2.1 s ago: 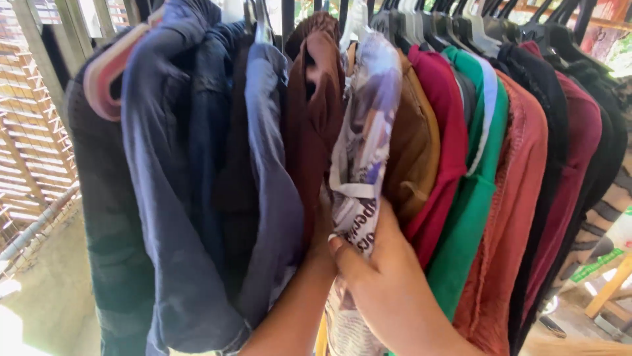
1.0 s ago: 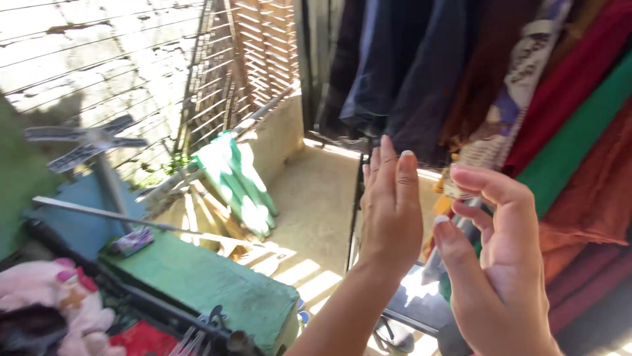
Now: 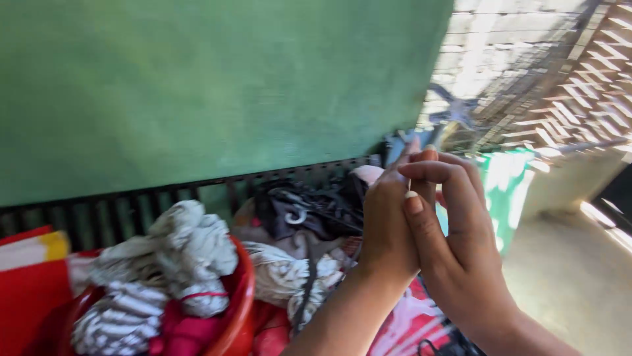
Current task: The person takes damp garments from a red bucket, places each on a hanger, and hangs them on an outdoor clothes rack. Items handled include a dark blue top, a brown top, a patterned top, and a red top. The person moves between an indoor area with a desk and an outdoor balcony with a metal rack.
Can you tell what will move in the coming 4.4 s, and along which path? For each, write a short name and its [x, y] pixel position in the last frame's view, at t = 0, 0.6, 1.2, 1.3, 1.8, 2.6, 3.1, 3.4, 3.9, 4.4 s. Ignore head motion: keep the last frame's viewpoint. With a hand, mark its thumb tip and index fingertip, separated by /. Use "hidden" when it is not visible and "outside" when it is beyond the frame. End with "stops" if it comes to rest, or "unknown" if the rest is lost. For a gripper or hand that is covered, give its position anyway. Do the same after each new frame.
red satin shorts: [188, 331] [188, 331] [188, 331] [184, 293] [97, 294] outside [66, 266] [103, 221] [64, 223] [57, 172]
grey lace-trimmed garment: [178, 252] [178, 252] [179, 241] [167, 242] [195, 196] [149, 255] stops
grey and white striped garment: [118, 318] [118, 318] [118, 318] [106, 310] hidden hidden hidden hidden hidden [125, 310]
left hand: [430, 158]/[430, 151] [210, 228]/[203, 228] [189, 319]/[169, 321] [165, 295]/[145, 298] [43, 293]/[16, 308] [25, 218]/[48, 209] [133, 229]/[172, 237] [156, 226]/[135, 207] outside [56, 105]/[27, 50]
right hand: [411, 198]/[411, 172] [209, 236]/[202, 206] [203, 258]/[190, 243] [187, 249]/[176, 233] [204, 183]/[199, 174] [123, 293]/[138, 260] [114, 149]/[101, 172] [142, 115]/[134, 119] [214, 156]/[215, 153] [152, 114]/[145, 109]

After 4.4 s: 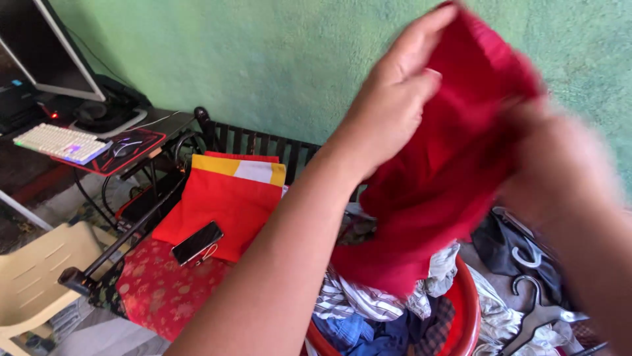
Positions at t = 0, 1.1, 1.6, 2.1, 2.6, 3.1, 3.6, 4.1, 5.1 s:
red satin shorts: [444, 158] [485, 225] [594, 262] outside outside [613, 178] outside [554, 198] [494, 194]
black plastic hanger: [538, 316] [538, 316] [538, 316] [538, 316] [528, 322] [533, 292] [613, 293] outside [513, 44]
left hand: [436, 74]/[453, 5] [383, 169]/[400, 165] [536, 160]/[538, 165] [567, 144]/[569, 140] [573, 167]/[576, 152] [517, 42]/[521, 37] [461, 95]/[467, 84] [495, 61]/[493, 73] [367, 72]/[356, 93]
right hand: [514, 104]/[494, 93] [610, 147]/[606, 121] [596, 230]/[576, 217] [600, 286]/[588, 282] [552, 338]/[543, 329] [550, 291]/[541, 285] outside outside [535, 58]/[529, 78]

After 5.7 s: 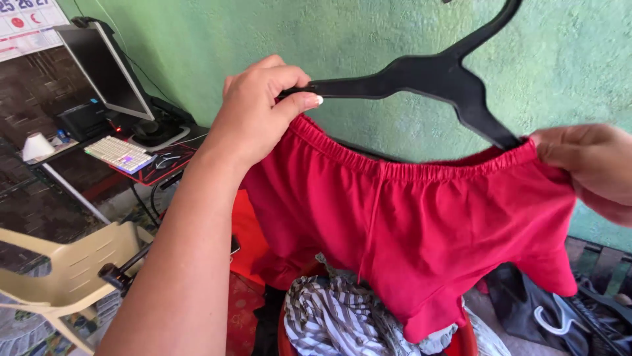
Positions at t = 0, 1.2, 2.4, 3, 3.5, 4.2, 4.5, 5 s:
red satin shorts: [405, 222] [349, 180] [325, 182] [353, 196] [376, 191] [387, 167] [405, 174] [449, 174]
red satin camisole: [281, 269] [281, 269] [313, 220] [270, 137] [262, 122] [298, 162] [300, 173] [351, 189]
black plastic hanger: [439, 77] [359, 69] [349, 109] [355, 104] [376, 71] [402, 35] [429, 33] [505, 50]
left hand: [315, 102]/[304, 95] [255, 202]/[258, 204] [324, 213]/[327, 214] [300, 104]/[306, 106] [264, 55]/[251, 42] [309, 180]/[303, 168] [323, 127]/[319, 132] [305, 195]/[309, 209]
right hand: [535, 143]/[512, 150] [399, 141]/[411, 131] [366, 165]/[376, 161] [355, 170]/[370, 138] [386, 116]/[385, 128] [411, 90]/[411, 107] [435, 87]/[435, 106] [491, 78]/[488, 91]

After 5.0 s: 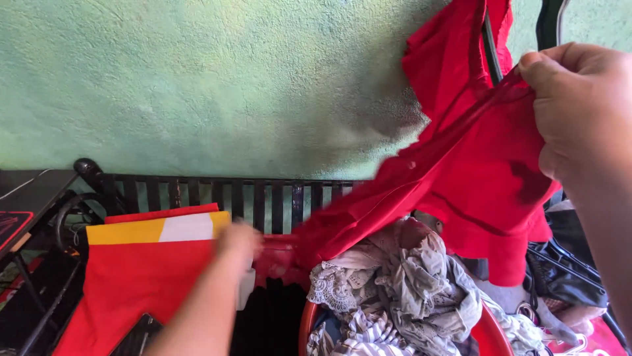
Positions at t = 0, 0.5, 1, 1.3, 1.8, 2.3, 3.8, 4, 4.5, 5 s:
red satin shorts: [489, 163] [530, 195] [556, 224] [583, 218] [555, 227] [529, 231] [532, 239] [533, 247] [522, 247] [502, 217]
red satin camisole: [365, 208] [425, 204] [440, 218] [436, 223] [427, 200] [417, 239] [499, 217] [465, 247] [450, 246] [430, 180]
black plastic hanger: [548, 20] [584, 46] [608, 49] outside [597, 63] [554, 83] [558, 97] [553, 98] [541, 103] [457, 115]
left hand: [245, 222]/[257, 237] [372, 237]/[360, 203] [385, 212]/[379, 222] [354, 248]/[338, 246] [325, 152]/[322, 151] [345, 266]/[345, 258] [490, 169]/[498, 192] [480, 169]/[486, 201] [452, 186]/[458, 185] [425, 52]/[445, 25]
right hand: [529, 52]/[523, 67] [568, 90]/[560, 107] [590, 125]/[580, 142] [614, 119]/[599, 135] [585, 131]/[568, 149] [550, 149]/[537, 163] [550, 170]/[536, 188] [548, 176]/[543, 190] [536, 183]/[534, 195] [520, 183]/[529, 161]

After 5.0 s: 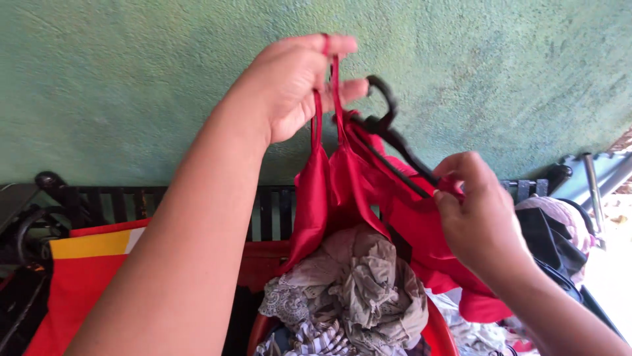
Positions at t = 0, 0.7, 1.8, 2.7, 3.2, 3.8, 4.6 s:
red satin shorts: [425, 227] [414, 183] [541, 142] outside outside outside hidden
red satin camisole: [331, 198] [325, 208] [425, 202] [561, 250] [572, 258] outside hidden
black plastic hanger: [380, 127] [349, 67] outside outside outside hidden hidden
left hand: [330, 68]/[354, 40] outside/[332, 9] unknown
right hand: [441, 193]/[447, 172] [430, 118]/[433, 92] outside outside outside unknown

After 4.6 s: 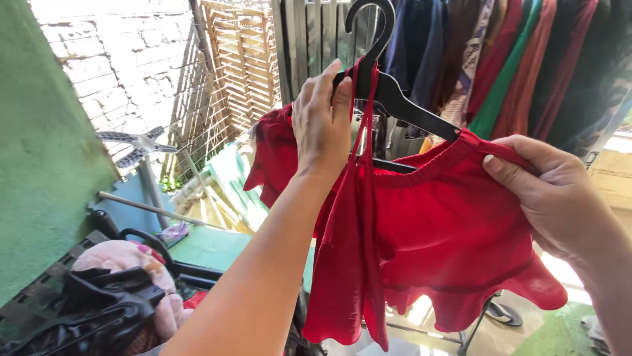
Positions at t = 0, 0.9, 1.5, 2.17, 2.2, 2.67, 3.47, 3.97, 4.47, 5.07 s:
red satin shorts: [430, 227] [449, 177] [389, 137] [442, 146] [444, 145] [432, 142] [401, 95] [397, 106] [450, 133] [585, 164]
red satin camisole: [346, 257] [374, 197] [338, 150] [381, 148] [388, 149] [384, 163] [355, 101] [354, 121] [391, 153] [474, 179]
black plastic hanger: [373, 87] [412, 47] [369, 53] [406, 64] [408, 65] [404, 76] [377, 28] [379, 44] [429, 66] [519, 67]
left hand: [346, 83]/[339, 71] [380, 65]/[345, 66] [365, 26]/[354, 58] [405, 7]/[394, 7] [409, 2]/[398, 2] unknown
right hand: [492, 159]/[478, 154] [482, 111]/[473, 109] [419, 85]/[413, 88] [468, 98]/[459, 98] [470, 98]/[461, 98] [446, 100]/[440, 102] [422, 57]/[416, 60] [428, 66]/[421, 65] [485, 86]/[475, 86] outside/[626, 84]

